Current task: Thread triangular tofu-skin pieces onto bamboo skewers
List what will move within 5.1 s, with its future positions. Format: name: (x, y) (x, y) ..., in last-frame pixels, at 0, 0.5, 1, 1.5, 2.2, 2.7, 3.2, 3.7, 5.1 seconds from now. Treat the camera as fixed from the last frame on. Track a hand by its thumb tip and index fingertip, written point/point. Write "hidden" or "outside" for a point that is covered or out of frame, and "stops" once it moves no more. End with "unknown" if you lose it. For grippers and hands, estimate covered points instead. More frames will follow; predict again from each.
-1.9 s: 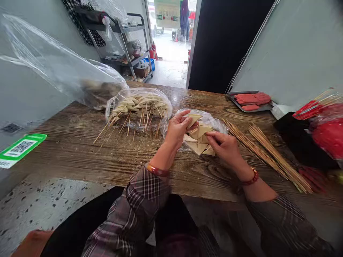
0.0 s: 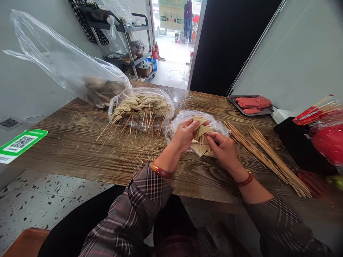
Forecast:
bamboo skewer with tofu skin: (204, 131) (201, 129) (202, 129) (205, 132) (223, 123) (218, 125) (216, 127) (211, 135) (211, 136)
triangular tofu-skin piece: (199, 122) (197, 121) (197, 122) (201, 125) (219, 115) (215, 117) (212, 120) (205, 129) (204, 130)
triangular tofu-skin piece: hidden hidden hidden hidden hidden hidden (192, 119) (187, 113) (189, 117)
left hand: (203, 119)/(205, 120) (199, 116)/(200, 119) (201, 117)/(202, 119) (207, 121)/(209, 125) (196, 125)/(198, 125) (196, 136)/(197, 135) (193, 116)/(190, 115) (187, 114)/(188, 112) (188, 116)/(192, 113)
right hand: (207, 138)/(203, 137) (206, 139)/(202, 140) (207, 138)/(202, 136) (207, 136)/(206, 142) (223, 129)/(220, 132) (219, 130)/(217, 134) (218, 133)/(216, 137) (215, 140)/(213, 144) (215, 142)/(211, 145)

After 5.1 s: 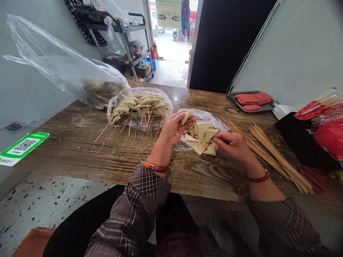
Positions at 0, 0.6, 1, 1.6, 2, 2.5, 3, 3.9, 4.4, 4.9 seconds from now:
triangular tofu-skin piece: (186, 116) (187, 116) (188, 116) (190, 117) (193, 118) (193, 119) (196, 117) (196, 114) (195, 118) (196, 118)
left hand: (186, 114)/(189, 112) (186, 114)/(189, 111) (188, 114)/(189, 111) (192, 115)/(192, 112) (194, 117)/(194, 114) (196, 117)/(195, 114) (195, 115)/(194, 112) (187, 112)/(191, 111) (194, 112)/(198, 116) (196, 114)/(198, 117)

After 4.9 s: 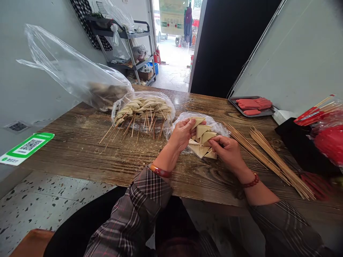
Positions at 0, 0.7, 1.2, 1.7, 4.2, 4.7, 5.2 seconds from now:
bamboo skewer with tofu skin: (205, 133) (203, 132) (202, 133) (211, 121) (140, 106) (139, 104) (139, 104)
triangular tofu-skin piece: (202, 130) (201, 129) (200, 130) (209, 120) hidden hidden hidden
triangular tofu-skin piece: (198, 122) (197, 121) (197, 122) (204, 111) hidden hidden hidden
left hand: (198, 118)/(200, 121) (198, 118)/(201, 119) (196, 118)/(199, 120) (191, 117)/(194, 119) unknown
right hand: (210, 141)/(209, 145) (208, 139)/(207, 143) (206, 140)/(205, 143) (216, 136)/(215, 135) (134, 101)/(136, 100) (139, 119)/(142, 122) (166, 104)/(164, 104)

